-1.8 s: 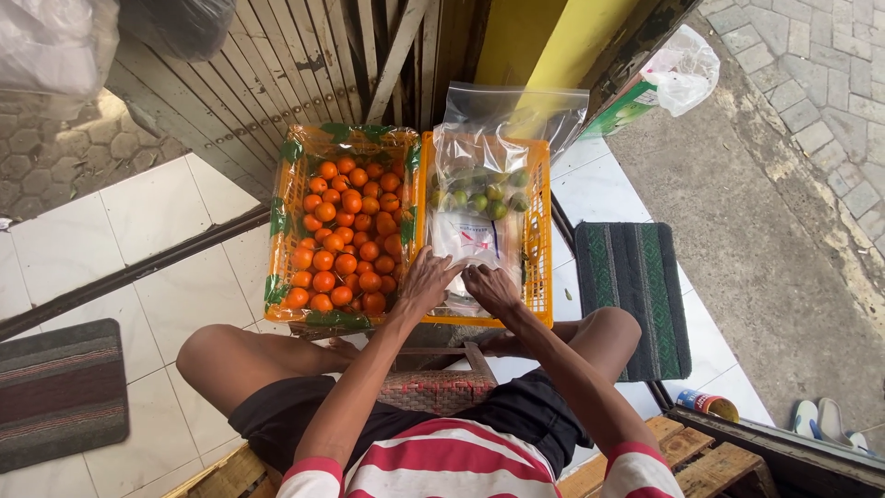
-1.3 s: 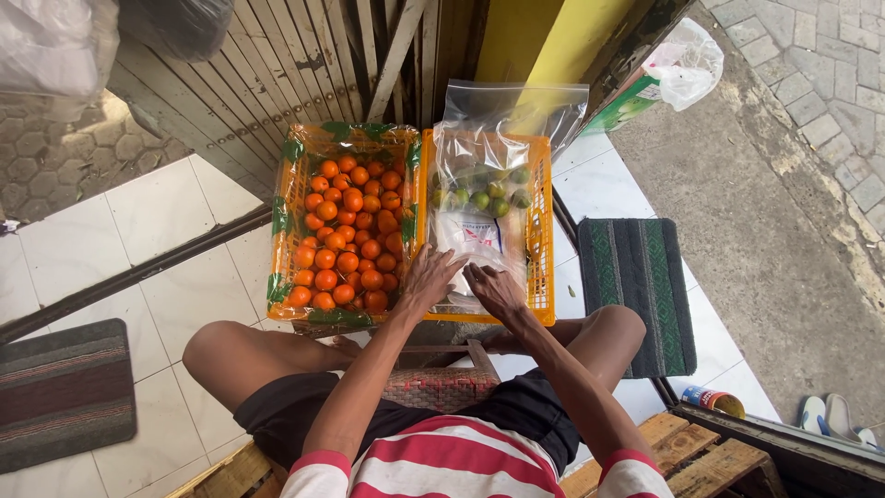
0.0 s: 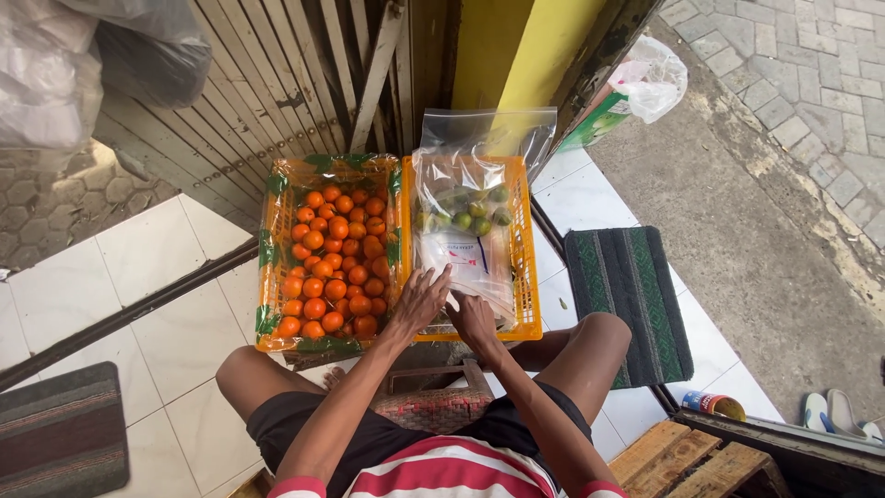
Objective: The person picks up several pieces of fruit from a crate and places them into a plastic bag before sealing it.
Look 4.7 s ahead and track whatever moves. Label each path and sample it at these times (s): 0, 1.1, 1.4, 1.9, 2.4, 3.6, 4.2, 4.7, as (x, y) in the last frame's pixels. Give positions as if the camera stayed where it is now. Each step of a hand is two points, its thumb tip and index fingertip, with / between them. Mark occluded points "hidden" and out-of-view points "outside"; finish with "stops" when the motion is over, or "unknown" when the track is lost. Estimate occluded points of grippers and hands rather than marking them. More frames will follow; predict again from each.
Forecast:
left hand: (441, 292)/(444, 285) (431, 302)/(429, 305) (428, 305)/(429, 302) (427, 302)/(429, 295) (429, 292)/(427, 288) (438, 285)/(435, 287) stops
right hand: (441, 306)/(446, 300) (438, 313)/(445, 313) (439, 309)/(443, 303) (439, 311)/(440, 297) (440, 306)/(438, 295) (450, 299)/(454, 289) (460, 290)/(452, 278) (457, 284)/(453, 286)

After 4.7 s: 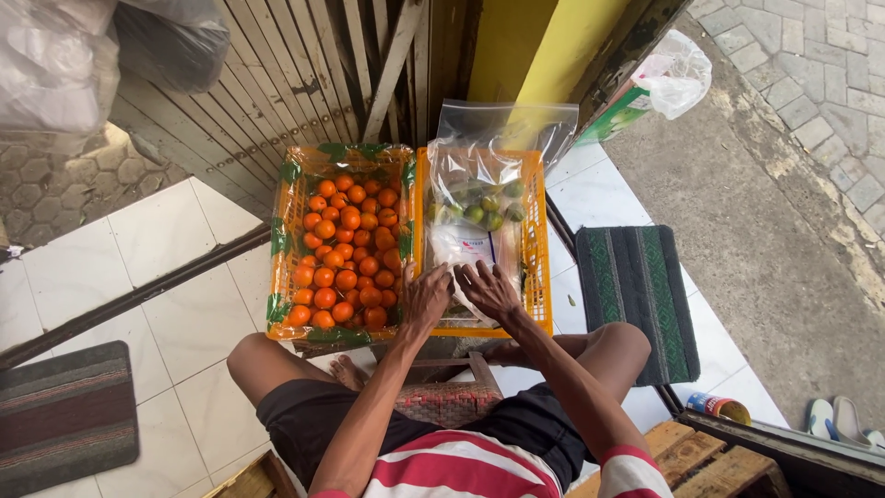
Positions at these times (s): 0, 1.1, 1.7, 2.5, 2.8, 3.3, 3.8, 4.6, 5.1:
left hand: (443, 280)/(446, 279) (452, 287)/(455, 263) (448, 281)/(457, 270) (448, 271)/(461, 256) (472, 287)/(461, 277) (453, 284)/(462, 280) (453, 288)/(466, 278) (463, 294)/(462, 270) (460, 301)/(465, 282)
right hand: (467, 280)/(464, 282) (476, 268)/(477, 270) (474, 271)/(467, 267) (477, 279)/(473, 275) (480, 271)/(486, 266) (472, 299)/(470, 287) (473, 290)/(471, 289) (470, 294)/(472, 291) (476, 297)/(481, 291)

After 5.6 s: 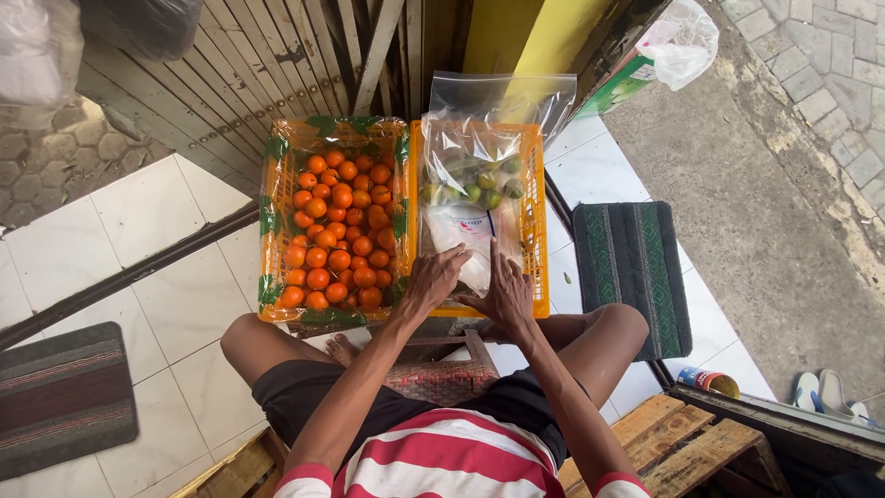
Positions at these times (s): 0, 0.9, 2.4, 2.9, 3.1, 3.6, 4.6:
clear plastic packaging bag with printed label: (469, 239) (470, 240) (469, 262) (470, 259) (472, 259) (468, 253) (475, 242)
stack of clear zip bags with red seals: (472, 252) (475, 250) (484, 287) (485, 280) (493, 285) (491, 287) (521, 259)
left hand: (454, 267)/(471, 260) (457, 176)/(483, 178) (442, 295)/(461, 284) (447, 288)/(465, 272) (447, 286)/(468, 265) (447, 286)/(465, 264) (431, 238)/(439, 206)
right hand: (459, 295)/(495, 237) (487, 316)/(468, 267) (518, 304)/(519, 265) (492, 309)/(500, 275) (486, 306)/(494, 286) (491, 298)/(503, 297) (564, 254)/(573, 265)

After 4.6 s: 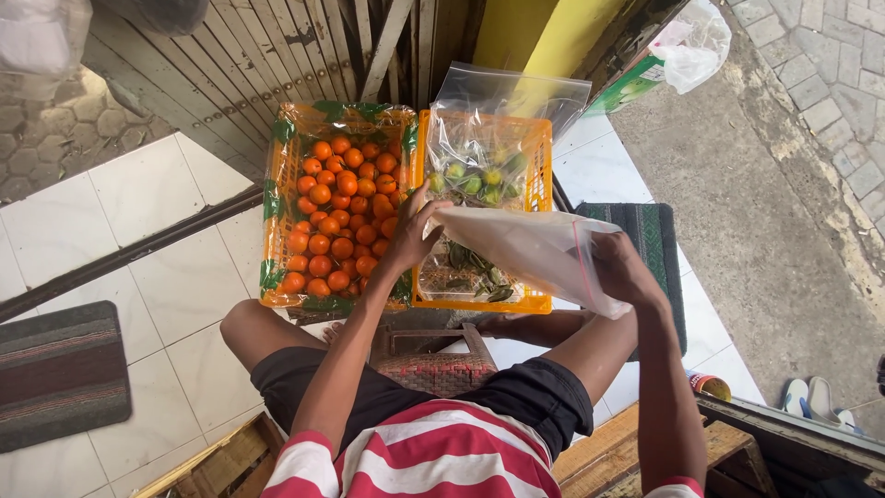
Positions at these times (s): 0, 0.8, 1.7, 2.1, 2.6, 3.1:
clear plastic packaging bag with printed label: (484, 235) (515, 205) (354, 108) (387, 86) (454, 191) (564, 164)
stack of clear zip bags with red seals: (536, 253) (578, 225) (657, 219) (477, 228) (483, 232) (483, 232)
left hand: (439, 230)/(449, 198) (445, 210)/(462, 214) (280, 120)/(296, 116) (334, 104)/(345, 103) (423, 167)/(435, 175) (433, 86)/(429, 34)
right hand: (576, 251)/(584, 263) (633, 214)/(650, 248) (685, 252)/(692, 271) (472, 283)/(453, 261) (496, 251)/(544, 171) (648, 184)/(634, 191)

